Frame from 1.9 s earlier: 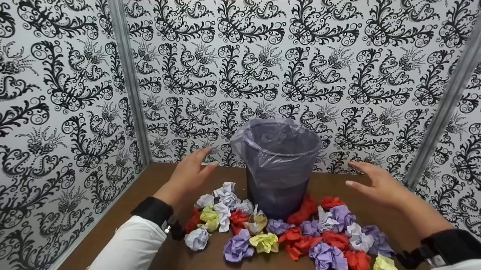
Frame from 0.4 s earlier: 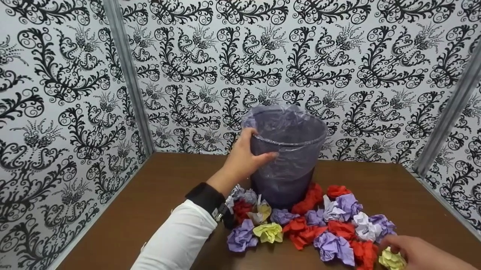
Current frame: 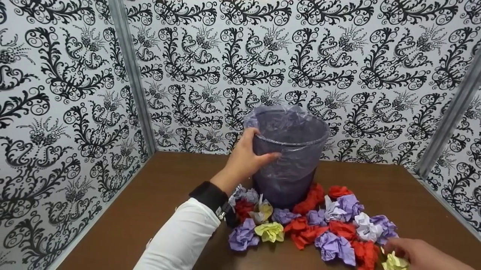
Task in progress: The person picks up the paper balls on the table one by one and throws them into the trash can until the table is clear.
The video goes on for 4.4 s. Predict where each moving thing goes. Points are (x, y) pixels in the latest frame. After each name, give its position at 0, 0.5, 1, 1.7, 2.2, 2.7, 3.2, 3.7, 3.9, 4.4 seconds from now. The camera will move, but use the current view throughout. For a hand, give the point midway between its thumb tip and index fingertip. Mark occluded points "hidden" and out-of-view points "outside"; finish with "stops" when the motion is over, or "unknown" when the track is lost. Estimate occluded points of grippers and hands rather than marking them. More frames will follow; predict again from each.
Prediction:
yellow paper ball: (395, 262) (402, 255) (396, 205) (355, 122) (315, 111) (298, 123) (295, 127) (288, 188) stops
right hand: (390, 265) (399, 261) (395, 212) (352, 129) (311, 116) (296, 128) (293, 132) (295, 131) (298, 131) (331, 142)

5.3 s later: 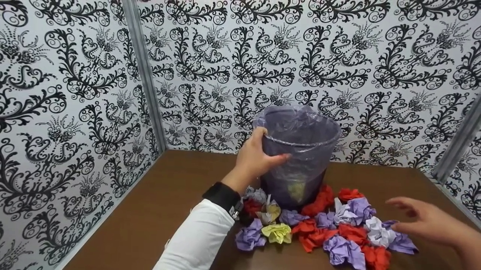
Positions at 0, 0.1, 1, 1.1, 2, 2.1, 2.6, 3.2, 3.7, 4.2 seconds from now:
purple paper ball: (401, 239) (401, 239) (400, 236) (400, 236) (402, 220) (403, 216) (403, 205) (398, 192) (391, 183) (383, 158)
right hand: (390, 216) (391, 218) (393, 239) (394, 239) (395, 222) (396, 218) (399, 207) (397, 196) (394, 189) (385, 162)

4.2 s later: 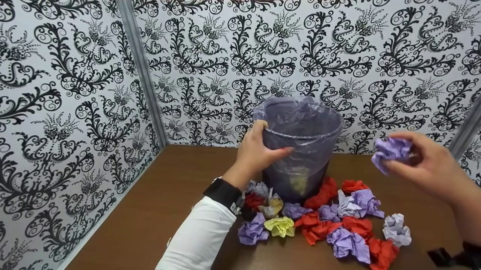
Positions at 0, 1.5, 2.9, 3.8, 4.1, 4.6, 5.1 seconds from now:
purple paper ball: (391, 153) (313, 91) hidden hidden hidden hidden hidden
right hand: (390, 153) (314, 94) (324, 111) (389, 190) (395, 217) (392, 230) (389, 231)

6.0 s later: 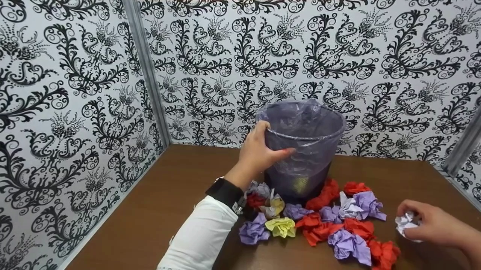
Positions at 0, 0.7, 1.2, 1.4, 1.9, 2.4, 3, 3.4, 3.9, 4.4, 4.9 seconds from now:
white paper ball: (407, 224) (417, 204) (421, 192) (421, 181) (408, 127) (368, 73) (319, 76) (299, 106) (294, 124) (283, 182) (283, 182)
right hand: (404, 228) (411, 208) (417, 196) (416, 186) (404, 133) (364, 79) (314, 81) (296, 110) (292, 130) (300, 126) (339, 120)

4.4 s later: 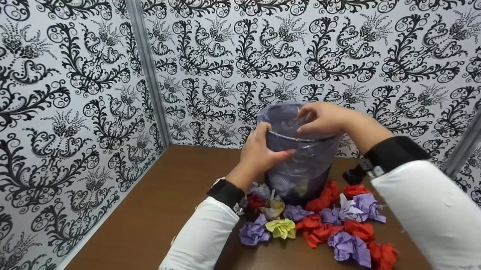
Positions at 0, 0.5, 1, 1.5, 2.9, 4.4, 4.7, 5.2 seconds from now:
purple paper ball: (369, 207) (369, 207) (369, 207) (366, 204) (382, 210) (389, 177) (392, 170) (388, 137)
right hand: (301, 128) (340, 123) (356, 166) (363, 203) (376, 210) (392, 178) (395, 174) (393, 141)

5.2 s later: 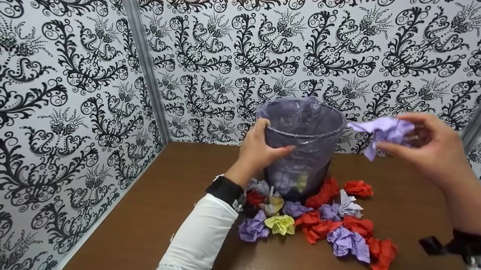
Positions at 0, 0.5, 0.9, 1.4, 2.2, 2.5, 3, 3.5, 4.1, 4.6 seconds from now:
purple paper ball: (386, 133) (374, 72) (339, 60) (304, 83) hidden hidden hidden hidden hidden hidden
right hand: (392, 137) (376, 76) (342, 60) (303, 85) (293, 125) (302, 124) (335, 128) (360, 173) (373, 236) (375, 244)

